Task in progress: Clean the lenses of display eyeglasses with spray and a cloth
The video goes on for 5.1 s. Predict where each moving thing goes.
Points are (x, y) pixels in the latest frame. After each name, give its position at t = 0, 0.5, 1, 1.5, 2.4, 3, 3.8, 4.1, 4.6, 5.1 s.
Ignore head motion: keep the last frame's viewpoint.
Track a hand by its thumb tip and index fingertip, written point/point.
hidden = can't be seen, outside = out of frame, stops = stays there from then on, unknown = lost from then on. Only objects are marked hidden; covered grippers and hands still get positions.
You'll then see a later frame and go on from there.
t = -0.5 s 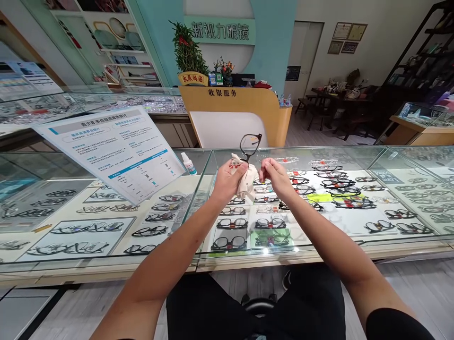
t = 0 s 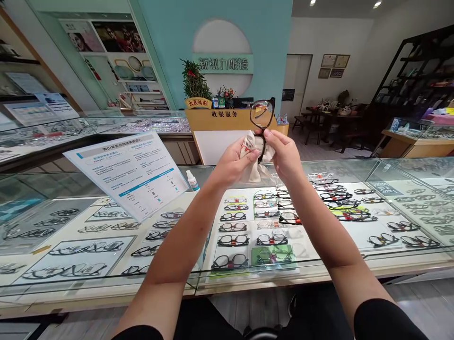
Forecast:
dark-framed eyeglasses: (261, 128) (260, 128) (273, 124) (263, 137) (267, 155) (256, 139) (246, 130) (246, 132) (248, 128) (252, 126)
beige cleaning cloth: (255, 159) (256, 157) (245, 160) (234, 188) (234, 197) stops
left hand: (266, 152)/(263, 144) (255, 135)/(256, 149) (251, 145)/(247, 155) (245, 182)/(238, 184) (263, 168)/(251, 135) (245, 154)/(226, 120) (239, 146)/(217, 115) (241, 148)/(219, 116) stops
right hand: (262, 130)/(256, 137) (258, 131)/(257, 136) (276, 121)/(272, 128) (264, 133)/(266, 142) (266, 150)/(270, 161) (306, 111)/(301, 137) (287, 122)/(288, 135) (294, 119)/(289, 139) (261, 146)/(266, 118) (266, 142)/(273, 114)

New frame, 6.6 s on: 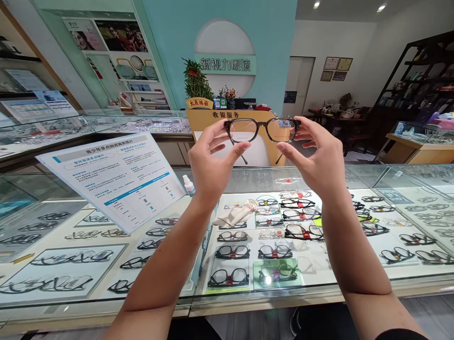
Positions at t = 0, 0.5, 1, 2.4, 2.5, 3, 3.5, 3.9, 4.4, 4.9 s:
left hand: (251, 148)/(229, 119) (253, 149)/(230, 122) (255, 149)/(229, 121) (253, 150)/(229, 122) (252, 150)/(228, 122) (248, 146)/(230, 125) (250, 148)/(225, 116) (255, 149)/(223, 114) stops
right hand: (277, 145)/(286, 118) (276, 148)/(281, 123) (273, 146)/(273, 136) (272, 148)/(276, 138) (272, 147)/(279, 133) (272, 144)/(281, 121) (274, 146)/(282, 115) (272, 146)/(277, 116) (292, 130)/(286, 109) (289, 129)/(274, 118)

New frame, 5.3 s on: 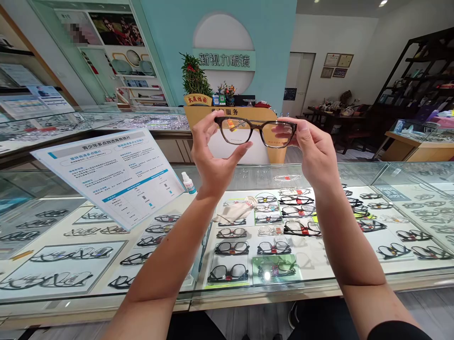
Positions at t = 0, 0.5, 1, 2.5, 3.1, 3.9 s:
dark-framed eyeglasses: (257, 130) (258, 131) (256, 129) (268, 146) (259, 145) (292, 172)
left hand: (253, 148)/(217, 110) (254, 150)/(219, 111) (253, 149)/(219, 110) (263, 153)/(245, 117) (267, 146)/(259, 154) (292, 172)/(288, 173)
right hand: (300, 121)/(273, 120) (298, 120)/(281, 125) (299, 119)/(289, 120) (269, 147)/(268, 153) (256, 150)/(258, 155) (333, 165)/(338, 172)

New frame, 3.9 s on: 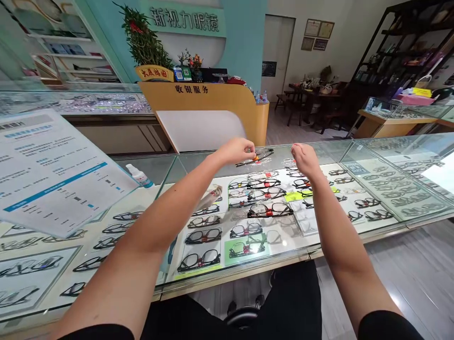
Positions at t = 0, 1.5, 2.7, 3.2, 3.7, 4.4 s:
dark-framed eyeglasses: (255, 157) (257, 169) stops
clear-framed eyeglasses: (257, 163) (260, 151) (186, 119) (181, 114) (189, 120) (197, 119)
left hand: (254, 157)/(252, 158) (258, 154)/(255, 156) (186, 123)/(190, 131) (179, 116)/(182, 128) (190, 125)/(189, 134) (192, 126)/(191, 132)
right hand: (294, 147)/(298, 155) (286, 144)/(291, 159) (168, 137)/(200, 150) (201, 115)/(219, 130) (230, 94)/(236, 93) (204, 128)/(199, 116)

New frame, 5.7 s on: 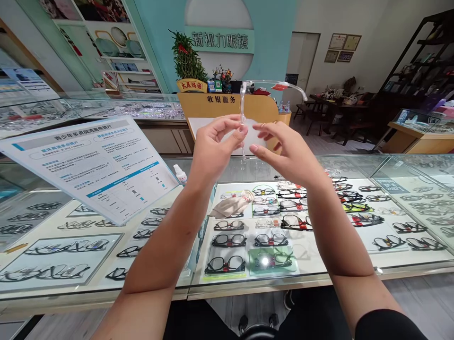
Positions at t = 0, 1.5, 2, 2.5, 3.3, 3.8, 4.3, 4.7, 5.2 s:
clear-framed eyeglasses: (245, 120) (274, 173) (272, 173) (270, 169) (259, 177) (247, 187) (258, 182) (261, 180) (262, 178)
small white spray bottle: (181, 176) (181, 176) (179, 177) (193, 180) (228, 190) (232, 192) (236, 193) (240, 196) (200, 171)
left hand: (250, 126)/(244, 131) (172, 170)/(172, 179) (188, 171)/(172, 165) unknown
right hand: (249, 148)/(247, 131) (259, 187)/(257, 176) (261, 186)/(257, 177) (265, 180)/(257, 178) (260, 182)/(251, 190) (250, 191)/(243, 204) (257, 182)/(247, 193) (261, 178)/(251, 186) (264, 177)/(252, 183)

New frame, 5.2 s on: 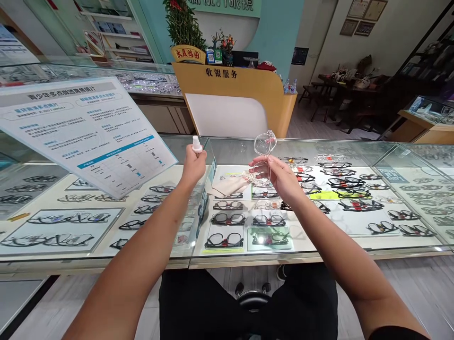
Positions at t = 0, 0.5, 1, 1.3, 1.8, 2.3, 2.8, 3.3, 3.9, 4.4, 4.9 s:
beige cleaning cloth: (231, 184) (231, 184) (238, 182) (239, 178) (242, 176) (248, 177) (248, 187) (243, 172) (241, 172) (248, 175) (249, 179)
clear-framed eyeglasses: (264, 157) (265, 156) (268, 153) (268, 153) (268, 153) (270, 151) (271, 150) (273, 150) (269, 153) (274, 150) (274, 150)
small white spray bottle: (197, 148) (190, 154) stops
left hand: (204, 153)/(201, 149) (199, 156)/(191, 151) (241, 173)/(231, 176) (234, 179)/(228, 181) (245, 167)/(244, 164) (249, 183)/(255, 166) (251, 173)/(245, 184) (239, 158)/(242, 166) (244, 165)/(245, 163) (244, 165)/(240, 175) (247, 180)/(249, 162)
right hand: (266, 155)/(253, 162) (267, 154)/(255, 162) (271, 151)/(258, 158) (271, 151)/(258, 158) (271, 152)/(258, 159) (273, 149)/(260, 156) (275, 147)/(263, 154) (277, 146)/(265, 154) (275, 150)/(261, 158) (280, 146)/(268, 154) (280, 145)/(270, 152)

